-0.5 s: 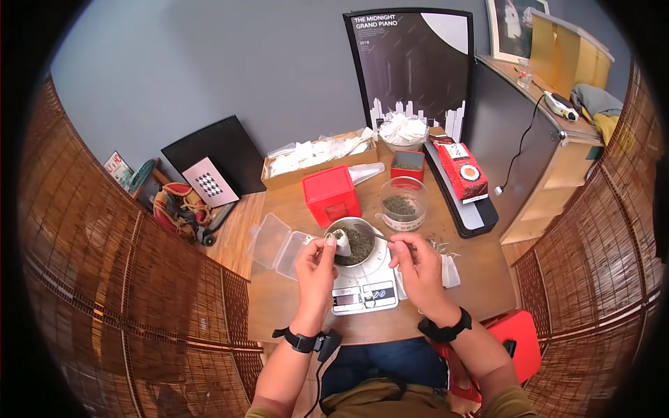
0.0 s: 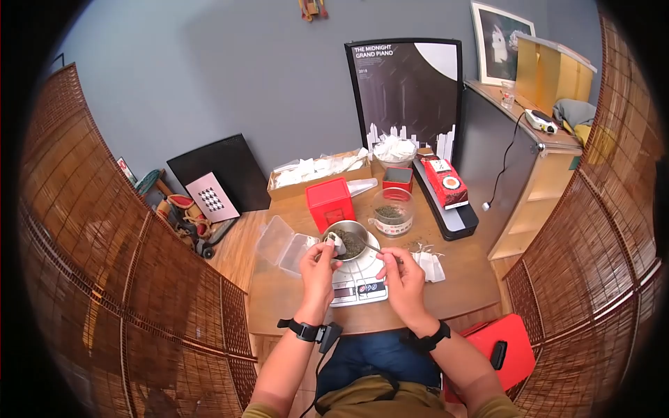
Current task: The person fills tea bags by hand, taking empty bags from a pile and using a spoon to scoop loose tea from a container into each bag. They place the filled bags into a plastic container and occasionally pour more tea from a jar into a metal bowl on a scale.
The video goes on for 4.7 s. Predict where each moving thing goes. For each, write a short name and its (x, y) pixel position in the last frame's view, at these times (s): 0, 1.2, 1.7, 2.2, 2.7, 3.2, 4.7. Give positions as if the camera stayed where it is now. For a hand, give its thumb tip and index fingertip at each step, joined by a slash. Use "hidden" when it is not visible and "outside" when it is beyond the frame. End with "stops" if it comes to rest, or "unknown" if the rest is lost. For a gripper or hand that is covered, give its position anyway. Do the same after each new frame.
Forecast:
metal spoon: (370, 247) (376, 227) (370, 222) (365, 232) (365, 233) (369, 227) hidden
left hand: (330, 241)/(334, 244) (324, 228)/(330, 230) (320, 227)/(323, 231) (315, 230)/(319, 232) (314, 230)/(318, 233) (318, 232)/(321, 235) (346, 245)/(329, 223)
right hand: (386, 257)/(382, 252) (393, 234)/(392, 228) (379, 220)/(375, 218) (371, 235)/(369, 231) (371, 236)/(368, 233) (376, 225)/(376, 226) unknown

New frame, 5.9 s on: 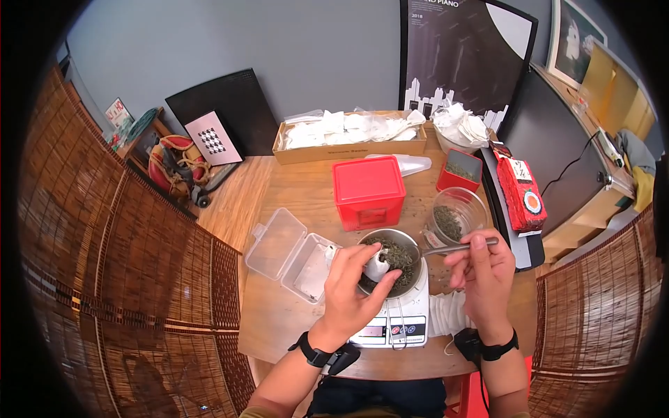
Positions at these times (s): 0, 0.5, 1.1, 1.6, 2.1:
left hand: (395, 273)/(378, 245) (371, 271)/(378, 243) (372, 263)/(375, 259) stops

